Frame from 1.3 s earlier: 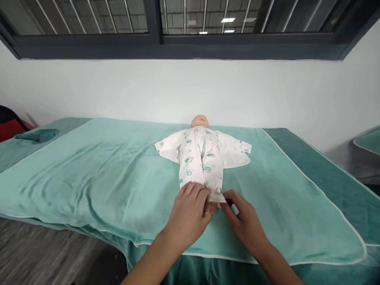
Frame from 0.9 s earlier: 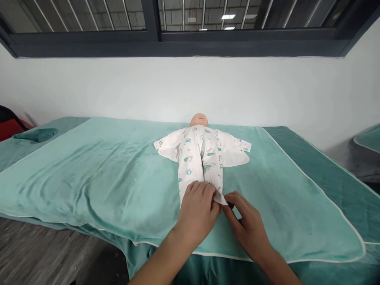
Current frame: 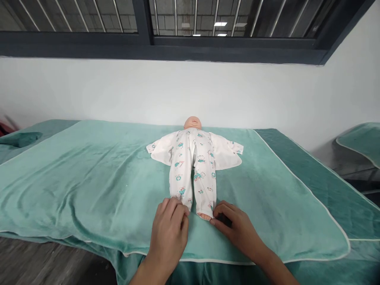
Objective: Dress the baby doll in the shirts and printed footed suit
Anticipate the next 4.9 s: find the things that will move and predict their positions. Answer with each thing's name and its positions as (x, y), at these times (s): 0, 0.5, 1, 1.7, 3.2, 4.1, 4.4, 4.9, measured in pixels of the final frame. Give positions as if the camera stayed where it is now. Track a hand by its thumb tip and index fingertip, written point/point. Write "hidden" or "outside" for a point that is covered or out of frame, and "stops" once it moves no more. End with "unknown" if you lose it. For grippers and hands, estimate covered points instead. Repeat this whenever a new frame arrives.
left hand: (183, 210)/(189, 215) (184, 218)/(182, 207) (185, 215)/(182, 200) (181, 217)/(177, 218) (186, 163)/(187, 158) (158, 157)/(159, 153) (160, 154)/(155, 153) (159, 152)/(157, 152)
right hand: (211, 216)/(216, 220) (200, 214)/(194, 208) (195, 208)/(189, 208) (193, 219)/(190, 220) (209, 170)/(204, 166) (239, 156)/(244, 157) (232, 150)/(237, 156) (207, 162)/(208, 159)

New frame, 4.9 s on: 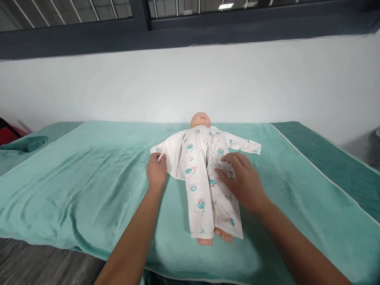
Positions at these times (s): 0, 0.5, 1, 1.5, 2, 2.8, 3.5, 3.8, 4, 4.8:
white printed baby shirt: (204, 146) (201, 146) (204, 140) (208, 133) (208, 140) stops
left hand: (163, 155)/(162, 155) (170, 156)/(170, 154) (174, 142)/(176, 141) (209, 155)/(213, 153) (208, 123)/(213, 120) (203, 126)/(202, 127) (204, 123)/(205, 124) (204, 123)/(204, 124) (204, 124)/(205, 123) (204, 128)/(205, 126)
right hand: (219, 169)/(221, 165) (221, 153)/(230, 168) (206, 130)/(214, 133) (207, 129)/(209, 128) (208, 129)/(213, 131) (205, 124)/(205, 126) (208, 123)/(206, 124) (205, 125)/(207, 125) (203, 128)/(206, 125) (204, 131)/(208, 123)

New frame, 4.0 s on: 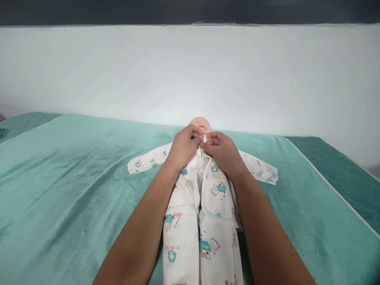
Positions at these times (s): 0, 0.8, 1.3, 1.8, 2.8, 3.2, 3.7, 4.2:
left hand: (203, 136)/(203, 135) (202, 142)/(204, 139) (201, 154)/(200, 156) (204, 144)/(200, 148) (205, 155)/(199, 151) (196, 160)/(195, 153) (197, 181)/(196, 181) (199, 181)/(191, 183)
right hand: (201, 143)/(205, 137) (201, 149)/(208, 135) (206, 159)/(211, 165) (204, 147)/(207, 153) (197, 163)/(199, 155) (195, 171)/(199, 155) (206, 182)/(214, 194) (197, 167)/(207, 183)

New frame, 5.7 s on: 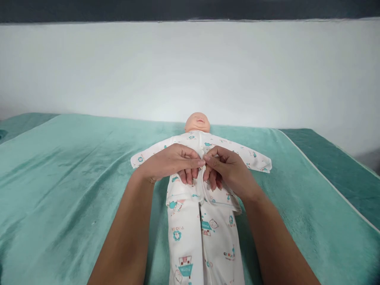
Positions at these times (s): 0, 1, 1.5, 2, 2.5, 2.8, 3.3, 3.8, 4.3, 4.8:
left hand: (208, 166)/(199, 173) (195, 172)/(196, 174) (195, 170)/(196, 169) (194, 168)/(191, 164) (196, 173)/(194, 176) (192, 134)/(197, 134) (196, 138)/(204, 133) (197, 139)/(205, 134) (196, 140)/(202, 130) (194, 141)/(201, 139)
right hand: (204, 153)/(209, 163) (201, 153)/(207, 164) (201, 152)/(205, 163) (202, 151)/(207, 163) (212, 145)/(216, 159) (213, 145)/(208, 143) (204, 143)/(198, 140) unknown

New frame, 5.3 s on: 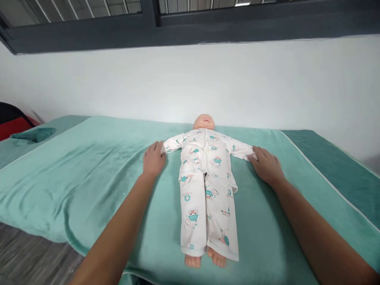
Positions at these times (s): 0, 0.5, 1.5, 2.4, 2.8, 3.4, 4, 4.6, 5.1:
left hand: (163, 153)/(163, 141) (149, 149)/(150, 142) (159, 195)/(164, 184) (188, 253)/(189, 248) (169, 175)/(171, 171) (195, 156)/(196, 151) (185, 174)/(186, 168) (183, 175)/(185, 169) (198, 174)/(201, 162)
right hand: (249, 154)/(251, 146) (265, 156)/(263, 152) (239, 223)/(237, 200) (224, 269)/(224, 276) unknown

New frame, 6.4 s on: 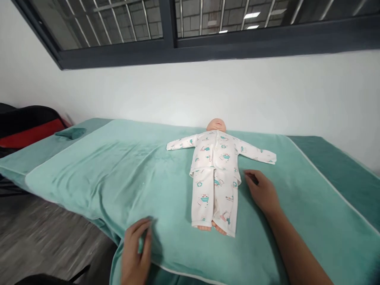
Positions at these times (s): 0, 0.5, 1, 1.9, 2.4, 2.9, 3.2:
white printed baby shirt: (216, 150) (216, 150) (216, 150) (216, 150) (216, 150) (216, 150) (222, 141)
cream printed footed suit: hidden outside (111, 212) (217, 174) (282, 182) (305, 205) (305, 205)
right hand: (246, 175)/(243, 172) (241, 177)/(238, 174) (228, 201)/(231, 180) (234, 201)/(234, 174) (278, 196)/(283, 178) (225, 136)/(225, 130) (224, 135)/(221, 134)

